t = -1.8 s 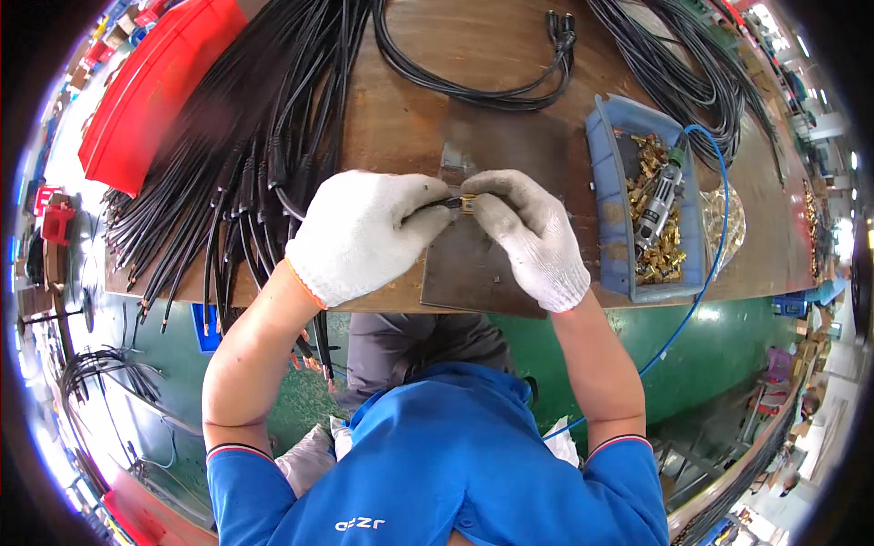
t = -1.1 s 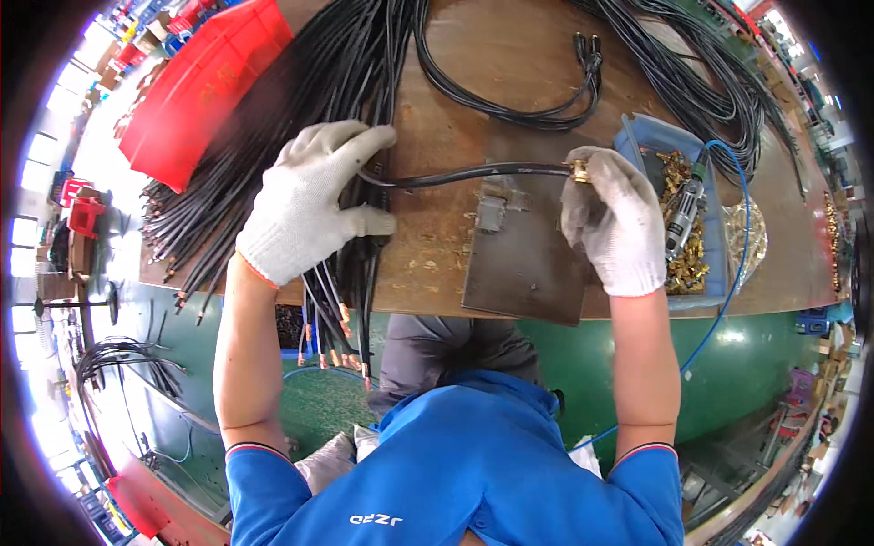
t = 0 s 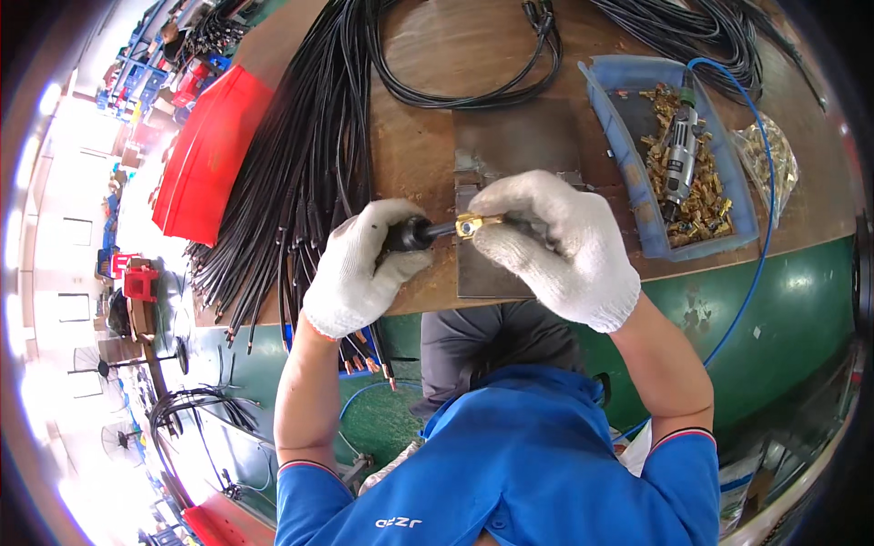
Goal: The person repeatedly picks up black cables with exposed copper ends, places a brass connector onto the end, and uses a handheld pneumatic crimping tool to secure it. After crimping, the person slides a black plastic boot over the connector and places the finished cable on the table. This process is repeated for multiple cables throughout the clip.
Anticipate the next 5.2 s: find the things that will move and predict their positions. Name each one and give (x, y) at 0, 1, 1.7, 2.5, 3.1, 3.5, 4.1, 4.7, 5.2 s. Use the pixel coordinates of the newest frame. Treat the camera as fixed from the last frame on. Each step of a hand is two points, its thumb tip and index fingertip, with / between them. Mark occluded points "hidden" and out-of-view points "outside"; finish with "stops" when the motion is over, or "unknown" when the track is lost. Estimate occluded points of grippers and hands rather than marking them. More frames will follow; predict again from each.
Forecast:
black cable with copper end: (440, 229) hidden (334, 85) (339, 119) (441, 59) (439, 94) stops
black cable with copper end: hidden hidden hidden hidden hidden hidden (443, 305) (411, 252) (452, 230)
brass connector: (472, 224) (483, 198) hidden hidden hidden hidden hidden hidden hidden
black plastic boot: (407, 235) (457, 219) (452, 113) (471, 107) (523, 11) (489, 26) stops
left hand: (421, 264)/(413, 214) (443, 240)/(461, 165) (418, 35)/(463, 68) (446, 72)/(468, 90) (342, 245)/(358, 231) (288, 272)/(302, 262) (374, 257)/(375, 203) (354, 247)/(365, 227) (438, 248)/(449, 222)
right hand: (483, 241)/(477, 210) (470, 211)/(473, 185) (507, 68)/(490, 78) (492, 73)/(476, 80) (529, 13)/(538, 19) (362, 280)/(350, 265) (392, 261)/(398, 220) (476, 267)/(492, 252) (564, 186)/(564, 183)

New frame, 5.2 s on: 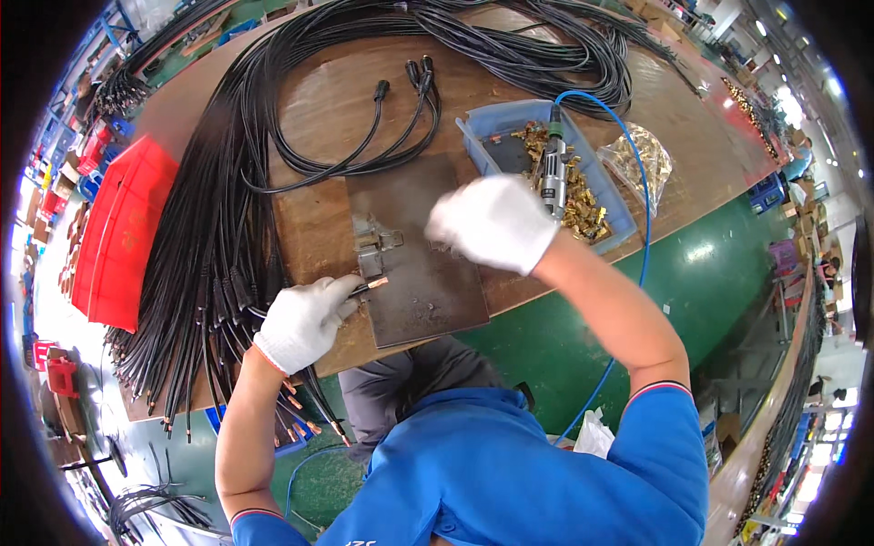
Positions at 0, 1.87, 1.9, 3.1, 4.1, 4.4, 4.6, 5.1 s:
black cable with copper end: (359, 289) (259, 308) (259, 309) (261, 300) (268, 293) (269, 291) (268, 290) (260, 297)
brass connector: hidden (388, 234) (388, 235) (367, 243) (380, 239) stops
pneumatic tool with blue hose: (553, 171) (553, 171) (553, 171) (553, 171) (569, 157) (598, 151) (607, 120) (371, 160)
left hand: (350, 307)/(356, 282) (343, 279)/(360, 239) (343, 279)/(360, 240) (347, 253)/(349, 243) (353, 248)/(357, 238) stops
right hand: (452, 232)/(452, 229) (405, 230)/(389, 219) (405, 231)/(389, 220) (378, 239)/(374, 231) (558, 173)/(583, 140) (584, 134)/(591, 128) (625, 77)/(602, 62) (361, 152)/(365, 130)

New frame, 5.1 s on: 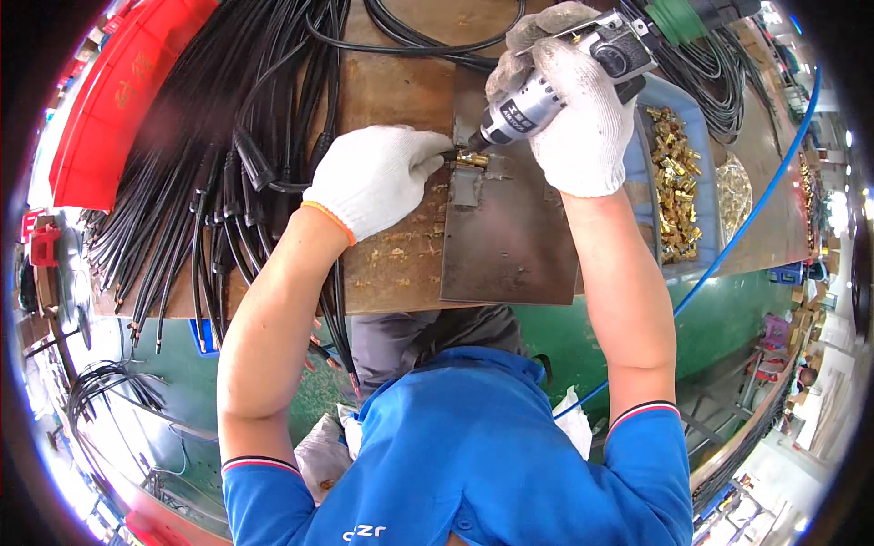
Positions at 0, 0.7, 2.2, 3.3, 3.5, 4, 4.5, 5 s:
black cable with copper end: (287, 187) (284, 185) (285, 181) (285, 198) (279, 202) (287, 200) (429, 157) (424, 132)
brass connector: (472, 160) (470, 157) (462, 154) (494, 168) (490, 169) (488, 170) (544, 136) (567, 120)
black plastic boot: (254, 160) (254, 160) (254, 160) (254, 160) (254, 160) (254, 160) (291, 164) (324, 168)
pneumatic tool with blue hose: (580, 71) (542, 64) (513, 61) (684, 175) (673, 183) (680, 178) stops
left hand: (433, 160)/(440, 144) (430, 158)/(435, 142) (426, 154)/(434, 141) (444, 180)/(442, 161) (443, 185)/(439, 166) (455, 192)/(450, 168) (347, 192)/(351, 105) (313, 177)/(329, 134)
right hand: (546, 49)/(557, 24) (477, 85)/(483, 46) (444, 84)/(449, 48) (684, 136)/(688, 138) (679, 141)/(699, 145) (500, 166)/(482, 157) (562, 121)/(533, 124) (591, 103)/(558, 104)

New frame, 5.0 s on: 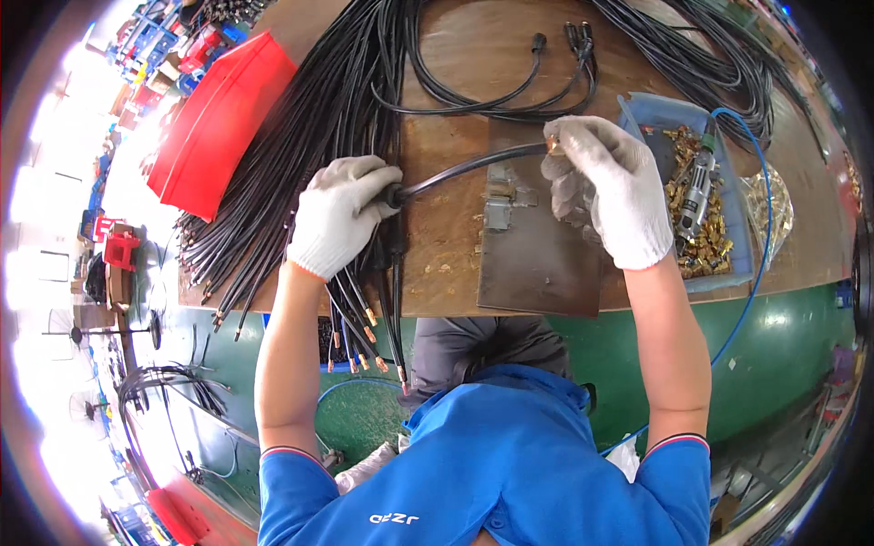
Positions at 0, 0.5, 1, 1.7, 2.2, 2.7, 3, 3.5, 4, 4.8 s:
black cable with copper end: (457, 169) (477, 217) (473, 227) hidden hidden (427, 133) (394, 78) (432, 62) (392, 148) (477, 126)
brass connector: (554, 146) (524, 217) (514, 229) (501, 235) (509, 234) hidden hidden hidden hidden hidden
black plastic boot: (389, 198) (446, 224) (450, 233) (479, 235) (500, 231) (524, 117) (525, 113) (506, 122) (489, 131) (548, 69)
left hand: (383, 206)/(393, 175) (433, 253)/(444, 202) (445, 257)/(444, 210) (474, 266)/(473, 221) (473, 251)/(485, 209) (487, 172)/(471, 161) (464, 34)/(507, 69) (521, 112)/(532, 113) (458, 90)/(483, 117) (290, 204)/(311, 192)
right hand: (568, 129)/(548, 135) (529, 232)/(526, 206) (522, 245)/(524, 216) (517, 245)/(515, 229) (522, 236)/(520, 224) (543, 105)/(528, 116) (556, 91)/(540, 97) (529, 86)/(497, 92) (563, 103)/(537, 107) (465, 190)/(457, 176)

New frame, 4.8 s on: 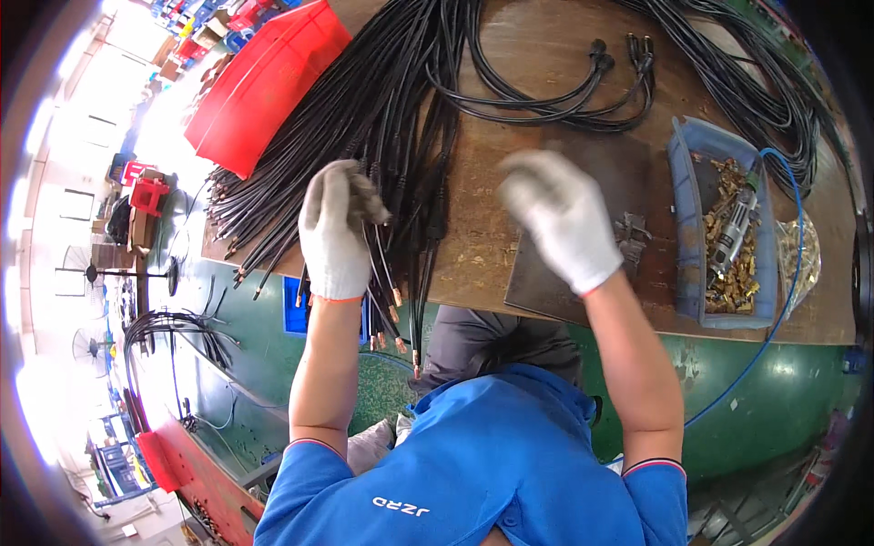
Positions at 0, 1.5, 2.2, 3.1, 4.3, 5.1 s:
black cable with copper end: hidden (492, 286) (494, 272) (395, 139) (396, 225) (389, 222)
left hand: (331, 171)/(354, 163) (429, 281)/(461, 262) (472, 280)/(476, 267) (489, 227)/(512, 214) (477, 244)/(533, 206) (490, 243)/(540, 210)
right hand: (513, 186)/(507, 170) (543, 307)/(552, 294) (521, 284)/(532, 283) (751, 269)/(763, 244) (586, 223)/(574, 210) (579, 228)/(571, 216)

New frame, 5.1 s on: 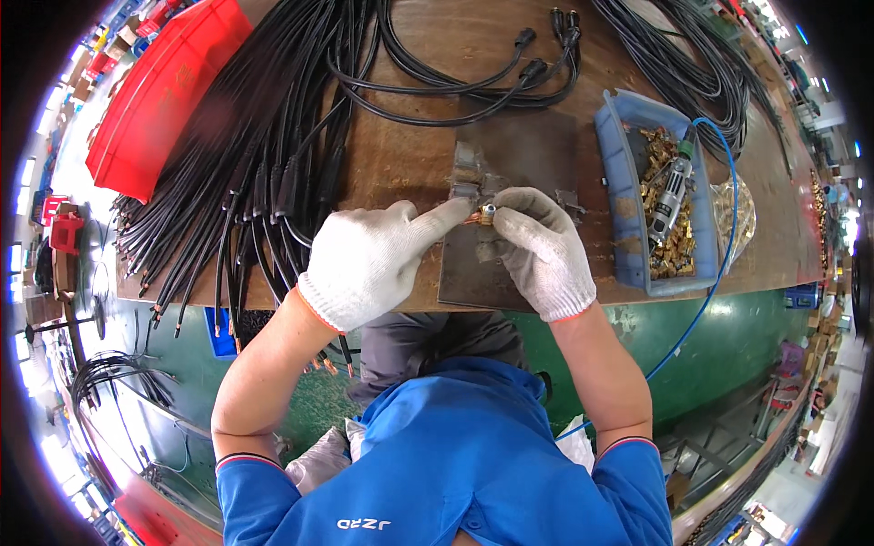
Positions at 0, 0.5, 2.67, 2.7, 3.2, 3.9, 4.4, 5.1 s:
black cable with copper end: (299, 235) (299, 233) (320, 210) (321, 209) hidden hidden (320, 209) (317, 211)
brass connector: (488, 212) (476, 210) (462, 176) (464, 177) (463, 175) (468, 173) (478, 179) (477, 180)
pneumatic tool with blue hose: (672, 194) (672, 194) (672, 194) (672, 194) (675, 173) (745, 179) (593, 102) (513, 92)
left hand: (412, 241)/(464, 200) (426, 237)/(450, 206) (442, 182)/(448, 170) (442, 181)/(447, 170) (431, 177)/(436, 167) (439, 176)/(444, 165) (444, 180)/(446, 168) (440, 180)/(444, 173)
right hand: (507, 214)/(497, 202) (488, 214)/(482, 201) (473, 175)/(478, 168) (472, 175)/(477, 168) (651, 173)/(690, 158) (745, 168)/(734, 170) (573, 83)/(578, 56) (463, 150)/(442, 110)

